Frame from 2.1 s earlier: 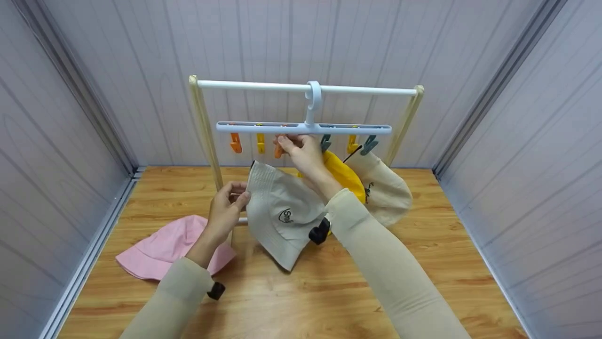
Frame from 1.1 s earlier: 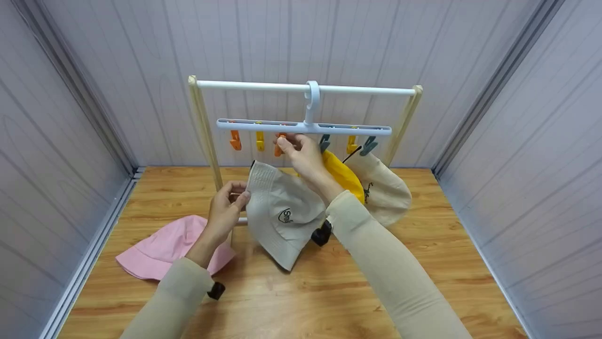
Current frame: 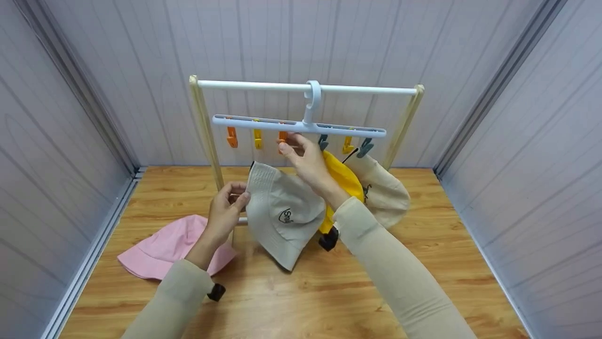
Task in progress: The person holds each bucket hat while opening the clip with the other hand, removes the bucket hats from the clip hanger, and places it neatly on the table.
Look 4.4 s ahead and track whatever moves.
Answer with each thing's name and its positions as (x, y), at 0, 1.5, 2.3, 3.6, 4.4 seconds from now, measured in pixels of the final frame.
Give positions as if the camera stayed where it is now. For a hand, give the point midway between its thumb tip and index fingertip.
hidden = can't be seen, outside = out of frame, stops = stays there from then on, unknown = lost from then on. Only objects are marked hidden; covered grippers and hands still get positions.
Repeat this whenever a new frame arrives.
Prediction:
grey bucket hat: (283, 213) (282, 210) (284, 212) (265, 224) (253, 235)
left hand: (246, 189) (243, 192) (245, 195) (217, 220) (207, 245)
right hand: (278, 137) (333, 197) (319, 222) (306, 226) (286, 218)

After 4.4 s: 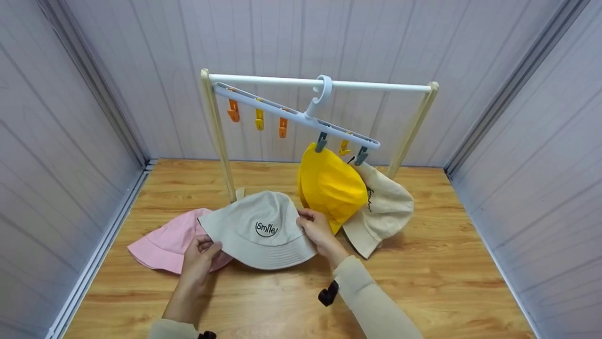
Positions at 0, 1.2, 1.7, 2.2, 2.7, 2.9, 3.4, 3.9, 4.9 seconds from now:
left hand: (215, 238) (218, 250) (218, 252) (216, 252) (209, 235) (216, 224) (238, 195) (268, 174) (301, 153)
right hand: (293, 214) (290, 211) (292, 215) (295, 218) (316, 209) (325, 203) (345, 187) (352, 177) (359, 179)

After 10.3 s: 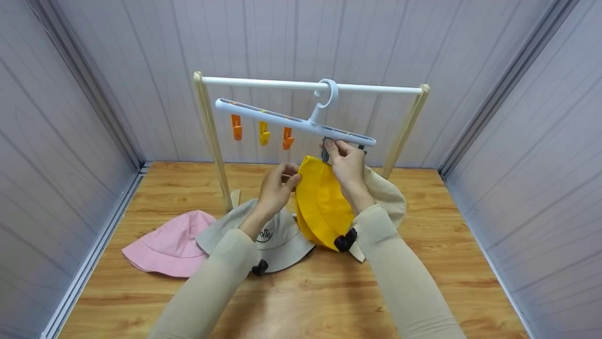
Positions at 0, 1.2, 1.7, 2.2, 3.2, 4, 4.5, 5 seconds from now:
left hand: (297, 172) (290, 177) (289, 178) (289, 178) (289, 178) (287, 177) (283, 177) (279, 179)
right hand: (322, 138) (323, 140) (324, 139) (324, 139) (325, 140) (350, 161) (369, 190) (353, 209)

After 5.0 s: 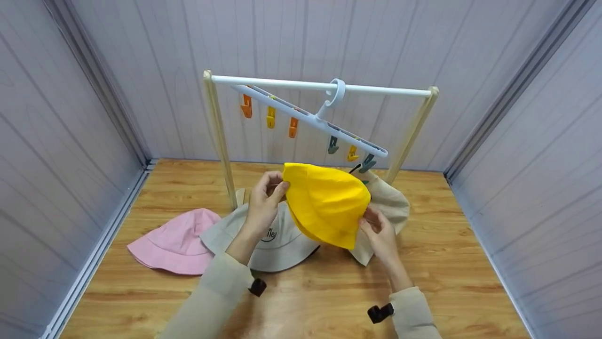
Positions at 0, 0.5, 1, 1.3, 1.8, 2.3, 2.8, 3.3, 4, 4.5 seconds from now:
yellow bucket hat: (326, 202) (325, 205) (325, 211) (328, 218) (331, 231) (335, 243) (338, 246) (339, 239) stops
left hand: (285, 179) (282, 181) (278, 190) (280, 200) (279, 218) (279, 232) (282, 242) (287, 245) (284, 251) (285, 255)
right hand: (358, 210) (356, 219) (361, 222) (367, 224) (367, 230) (371, 236) (370, 234) (370, 224) stops

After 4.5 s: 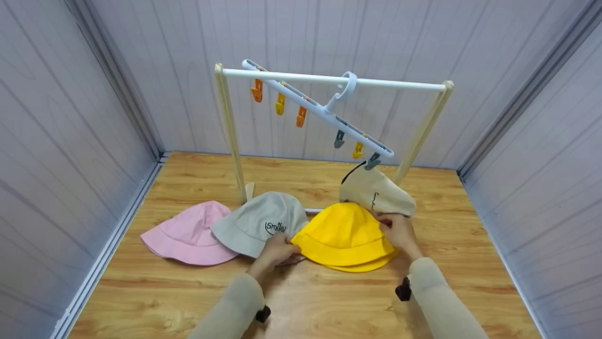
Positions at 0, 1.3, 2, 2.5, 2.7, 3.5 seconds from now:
left hand: (293, 248) (295, 216) (333, 180) (344, 170) (347, 170) (357, 165)
right hand: (375, 219) (392, 206) (394, 166) (387, 160) (385, 159) (377, 158)

